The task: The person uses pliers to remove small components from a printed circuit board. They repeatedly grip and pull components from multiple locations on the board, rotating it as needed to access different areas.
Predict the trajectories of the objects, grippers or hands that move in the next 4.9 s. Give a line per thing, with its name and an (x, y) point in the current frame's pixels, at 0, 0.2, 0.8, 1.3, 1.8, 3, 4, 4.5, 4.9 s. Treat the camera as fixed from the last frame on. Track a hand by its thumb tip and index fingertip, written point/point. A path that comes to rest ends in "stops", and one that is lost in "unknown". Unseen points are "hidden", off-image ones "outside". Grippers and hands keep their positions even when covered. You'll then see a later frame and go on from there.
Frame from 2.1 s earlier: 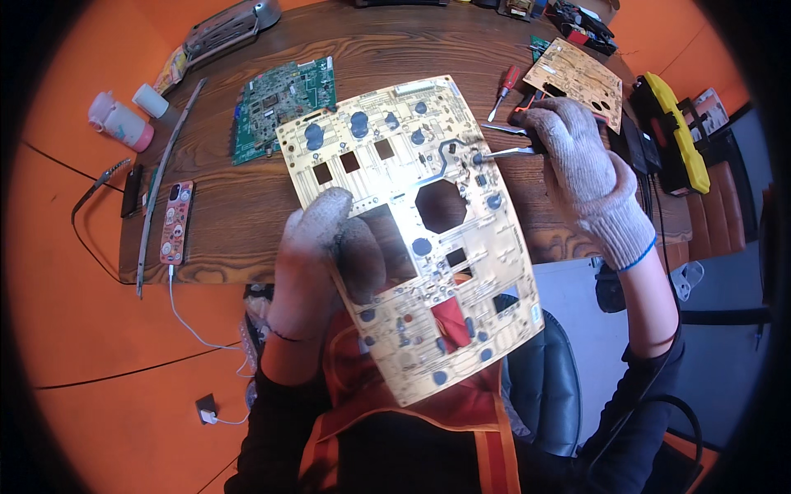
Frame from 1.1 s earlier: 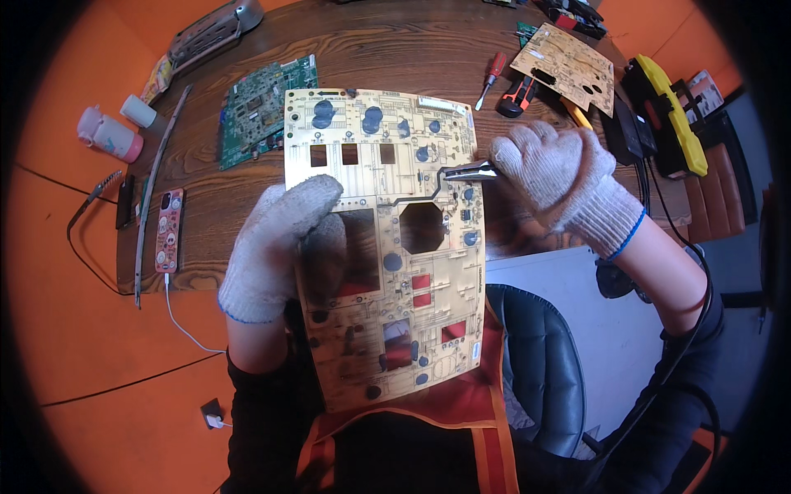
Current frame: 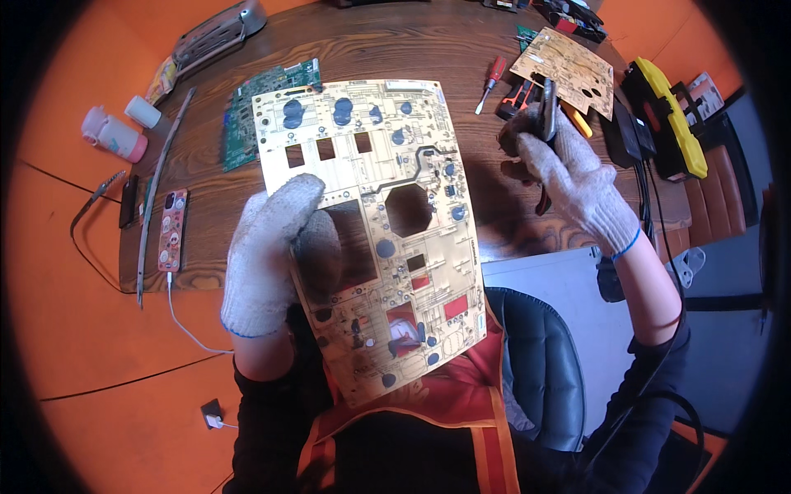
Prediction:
large cream circuit board with cutouts: (374, 231) (361, 233) (357, 239) (362, 242) (370, 238) (360, 240) (371, 174) (372, 146) (396, 137)
needle-nose pliers with red and black handles: (548, 133) (532, 140) (481, 174) (475, 174) (482, 208) (593, 206) (519, 173) (512, 144) (497, 155)
left hand: (294, 187)/(345, 229) (286, 194)/(322, 243) (284, 205)/(310, 268) (292, 205)/(322, 261) (315, 201)/(336, 278) (283, 212)/(316, 247) (338, 248)/(337, 226) (387, 255)/(352, 203) (400, 242)/(364, 176)
right hand: (519, 140)/(515, 125) (506, 147)/(504, 139) (502, 190)/(478, 146) (496, 185)/(477, 150) (478, 227)/(486, 203) (558, 234)/(561, 192) (530, 202)/(523, 138) (521, 167)/(526, 109) (534, 168)/(524, 107)

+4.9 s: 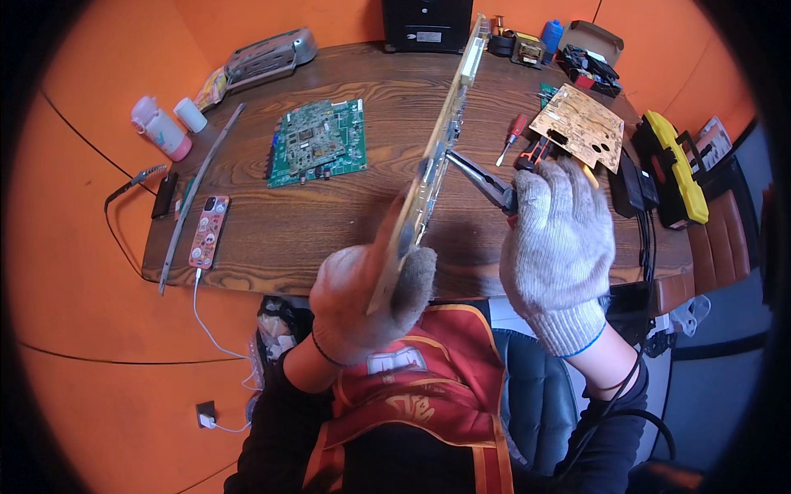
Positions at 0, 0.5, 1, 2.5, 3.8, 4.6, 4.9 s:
large cream circuit board with cutouts: (429, 179) (435, 169) (389, 165) (375, 221) (415, 249) (382, 261) (389, 252)
needle-nose pliers with red and black handles: (508, 200) (500, 221) (453, 253) (514, 199) (514, 302) (549, 273) (547, 309)
left hand: (423, 265)/(401, 208) (408, 251)/(402, 194) (381, 264)/(378, 248) (323, 226)/(353, 274) (375, 257)/(377, 278) (307, 219)/(344, 204) (311, 225)/(347, 244)
right hand: (537, 212)/(531, 162) (499, 248)/(501, 225) (449, 298)/(408, 269) (510, 197)/(511, 156) (509, 341)/(515, 339) (544, 290)/(515, 277) (541, 314)/(515, 304)

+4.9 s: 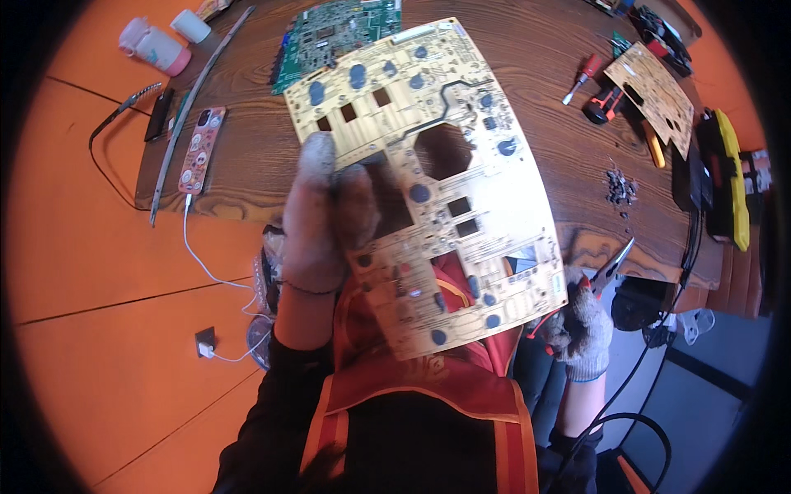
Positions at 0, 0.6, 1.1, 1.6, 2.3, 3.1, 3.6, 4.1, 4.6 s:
large cream circuit board with cutouts: (424, 188) (434, 227) (426, 241) (429, 261) (435, 251) (478, 219) (484, 215) (489, 217) (459, 261)
needle-nose pliers with red and black handles: (590, 290) (566, 296) (563, 291) (572, 289) (590, 293) (612, 283) (612, 282) (616, 287) (604, 285)
left hand: (320, 143)/(368, 171) (348, 247)/(388, 244) (338, 273)/(400, 303) (406, 314)/(411, 307) (389, 299)/(401, 284) (411, 261)/(436, 261) (455, 286)/(465, 276) (342, 267)/(365, 254) (349, 261)/(375, 257)
right hand: (582, 296)/(555, 273) (533, 293)/(533, 274) (529, 287)/(532, 274) (548, 293)/(551, 282) (564, 299)/(565, 280) (584, 282)/(590, 270) (591, 267)/(598, 260) (595, 269)/(600, 257) (580, 274)/(586, 261)

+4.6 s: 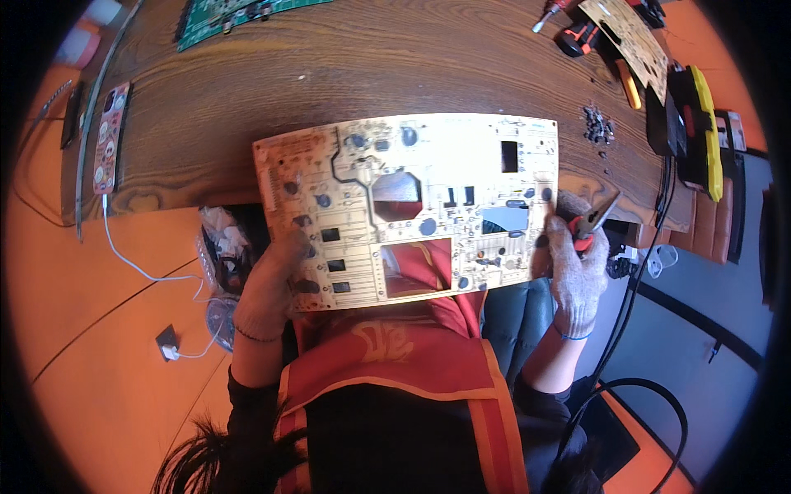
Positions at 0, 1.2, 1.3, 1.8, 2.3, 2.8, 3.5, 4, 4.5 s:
large cream circuit board with cutouts: (418, 212) (342, 61) (342, 59) (366, 51) (389, 35) (448, 34) (392, 2) outside (382, 26)
needle-nose pliers with red and black handles: (583, 230) (507, 130) (504, 129) (519, 161) (509, 188) (471, 199) (557, 168) (556, 170) (633, 171)
left hand: (288, 230)/(317, 218) (335, 178)/(302, 180) (329, 171)/(310, 169) (337, 148)/(324, 138) (379, 153)/(359, 116) (404, 137)/(381, 90) (305, 81)/(326, 66) (291, 98)/(334, 55) (256, 144)/(272, 111)
right hand: (557, 218)/(561, 203) (510, 139)/(516, 92) (508, 141)/(516, 92) (518, 173)/(523, 146) (472, 222)/(477, 217) (450, 193)/(448, 204) (575, 164)/(540, 127) (572, 181)/(517, 126) (599, 166)/(601, 124)

